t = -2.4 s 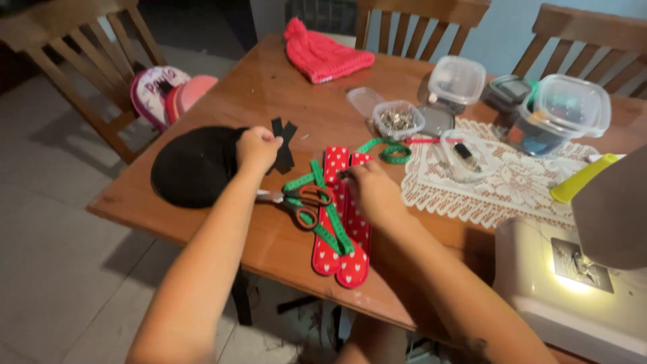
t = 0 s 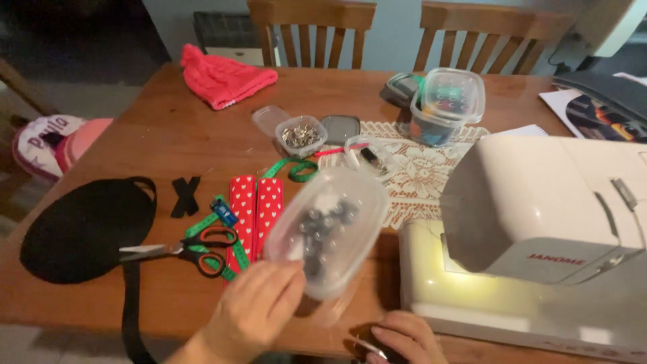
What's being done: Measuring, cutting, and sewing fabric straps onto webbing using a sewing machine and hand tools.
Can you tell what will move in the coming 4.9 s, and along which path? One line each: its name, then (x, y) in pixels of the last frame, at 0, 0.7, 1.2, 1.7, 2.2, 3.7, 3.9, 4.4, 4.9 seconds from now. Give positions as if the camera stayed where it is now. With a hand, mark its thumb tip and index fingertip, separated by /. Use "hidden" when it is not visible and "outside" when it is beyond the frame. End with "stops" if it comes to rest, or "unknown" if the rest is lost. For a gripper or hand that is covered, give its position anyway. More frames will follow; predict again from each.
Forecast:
clear plastic buckle container: (326, 241) (323, 314) (321, 318) (333, 305) stops
clear plastic container lid: (329, 226) (329, 301) (340, 281) (366, 202) (359, 204) (358, 204) (356, 195) (331, 294) (334, 297)
black plastic buckle: hidden hidden hidden hidden hidden hidden hidden (191, 323) (252, 299)
black plastic buckle: hidden hidden hidden hidden hidden hidden hidden (201, 317) (259, 294)
left hand: (295, 287)/(300, 276) (251, 343)/(250, 304) (358, 348)/(256, 316) (310, 318)/(309, 291) (314, 293)/(313, 288) (322, 331)/(335, 325) (313, 331)/(321, 332) (208, 320)/(206, 325) (254, 306)/(266, 275)
right hand: (367, 352)/(376, 329) outside (358, 351)/(356, 320) (396, 212)/(396, 202) (398, 212)/(395, 204) (399, 216)/(395, 206) (386, 217)/(388, 205) (358, 357)/(343, 341) (332, 326)/(335, 281)

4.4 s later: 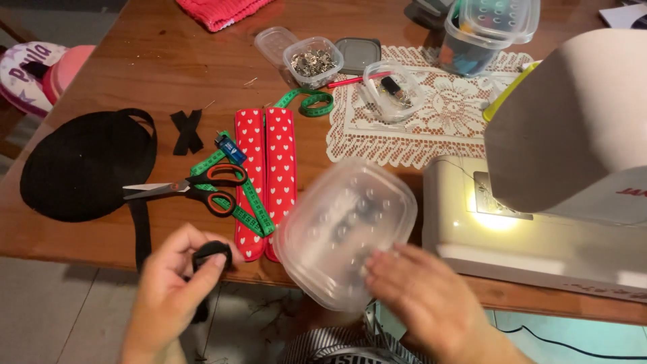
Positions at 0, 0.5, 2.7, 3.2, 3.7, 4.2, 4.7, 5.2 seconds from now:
clear plastic container lid: (346, 233) (348, 235) (390, 19) stops
orange and black scissors: (192, 187) (192, 187) (192, 187) (192, 187) (192, 187) (192, 187) (182, 194) (61, 153)
red pen: (356, 80) (356, 80) (356, 80) (356, 80) (356, 80) (356, 80) (356, 80) (319, 92)
black plastic buckle: (205, 258) (266, 236) (360, 8) (320, 176) (335, 190) stops
black plastic buckle: (215, 253) (274, 231) (367, 5) (354, 171) (361, 182) stops
left hand: (223, 255)/(221, 260) (270, 243)/(281, 212) (365, 6)/(360, 6) (353, 175)/(344, 167) (285, 195)/(284, 195) (164, 215)/(170, 187) (170, 204)/(172, 187) (60, 169)/(47, 160)
right hand: (383, 293)/(367, 278) (354, 263)/(358, 218) unknown

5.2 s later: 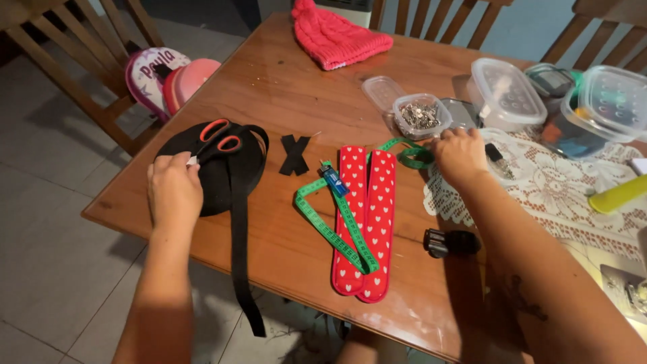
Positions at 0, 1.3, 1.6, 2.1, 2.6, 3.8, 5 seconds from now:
blue lighter: (334, 181) (326, 156) stops
green measuring tape: (311, 189) (311, 189) (316, 193) (319, 196) (320, 196) (315, 227) (310, 224)
red pen: (426, 143) hidden hidden hidden (337, 165) (367, 264) (359, 265)
left hand: (195, 167)/(187, 157) (370, 264)/(365, 242) (368, 268)/(368, 250) (367, 272)/(369, 253) (369, 274)/(370, 257) (347, 330)/(345, 325) (343, 329)/(350, 311)
right hand: (436, 143)/(437, 148) (326, 167)/(345, 159) (326, 190)/(344, 175) (336, 196)/(345, 176) (339, 199)/(341, 175) (355, 288)/(356, 290) (352, 290)/(360, 286)

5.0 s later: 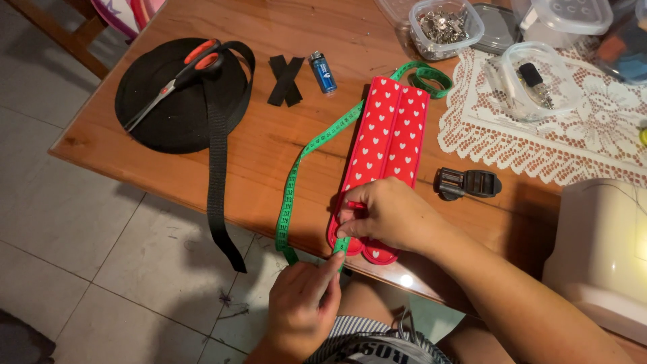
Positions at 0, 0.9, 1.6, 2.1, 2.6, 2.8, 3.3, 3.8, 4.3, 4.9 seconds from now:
red pen: (354, 204) (357, 204) (361, 198) (399, 169) (390, 183) (384, 190) (407, 192) (397, 195) (389, 198) (403, 210)
left hand: (334, 270)/(340, 253) (346, 270)/(348, 258) (372, 285)/(360, 246) (371, 279)/(358, 247) (372, 283)/(357, 250) (370, 283)/(355, 256) (371, 281)/(358, 251) (370, 281)/(356, 253) (365, 281)/(355, 251) (349, 274)/(357, 248)
right hand: (345, 231)/(355, 226) (349, 232)/(356, 221) (351, 219)/(349, 213) (404, 154)/(378, 134) (393, 171)/(387, 149) (371, 207)/(420, 142) (361, 206)/(354, 194) (363, 221)/(358, 220) (364, 225)/(359, 223) (359, 194)/(347, 193)

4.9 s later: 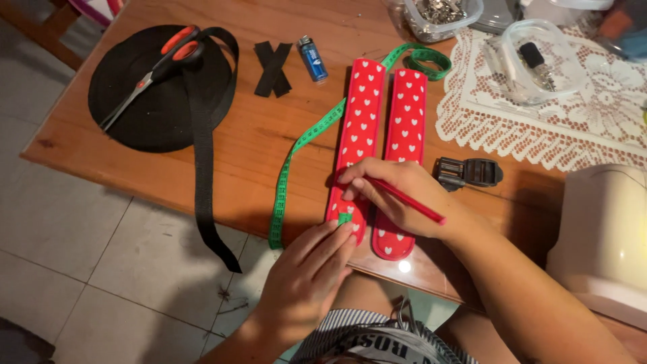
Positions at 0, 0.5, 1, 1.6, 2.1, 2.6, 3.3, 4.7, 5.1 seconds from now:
red pen: (402, 198) (438, 251) (423, 246) (457, 239) (451, 231) (446, 235) (448, 242) (457, 209) (439, 212)
left hand: (348, 266)/(356, 240) (330, 272)/(341, 252) (381, 289)/(387, 277) (392, 285)/(395, 273) (402, 284)/(404, 279) (386, 285)/(394, 275) (406, 291)/(410, 267) (414, 300)/(406, 286) (415, 312)/(405, 289)
right hand: (356, 183)/(343, 182) (404, 228)/(400, 218) (374, 245)/(388, 228) (404, 218)/(431, 206) (401, 225)/(422, 208) (396, 235)/(415, 214) (399, 240)/(415, 217) (413, 221)/(418, 221) (404, 221)/(414, 225)

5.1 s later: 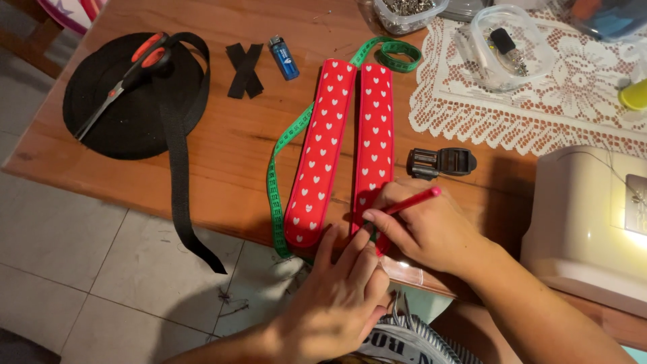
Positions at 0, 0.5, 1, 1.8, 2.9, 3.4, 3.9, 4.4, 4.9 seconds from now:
green measuring tape: (277, 149) (276, 149) (279, 147) (271, 135) outside stops
red pen: (407, 203) (401, 206) (437, 207) (440, 158) (524, 122) stops
black plastic buckle: (424, 163) (424, 163) (424, 163) (424, 163) (424, 163) (424, 163) (437, 167) (563, 312) (549, 303)
short black webbing piece: (245, 71) (245, 71) (245, 71) (245, 71) (285, 36) (444, 302) (493, 333) (562, 353) (541, 335)
left hand: (387, 303)/(375, 281) (388, 307)/(374, 279) (364, 292)/(371, 276) (264, 146)/(248, 135) (287, 44)/(278, 29) (433, 196)/(434, 177) (456, 162)/(450, 172) (556, 306)/(594, 314) (562, 330)/(559, 271)
right hand: (369, 215)/(382, 218) (365, 217)/(375, 216) (398, 190)/(389, 186) (418, 168)/(425, 177) (437, 142)/(438, 123) (460, 314)/(459, 310) (506, 343)/(511, 343) outside outside/(571, 361)

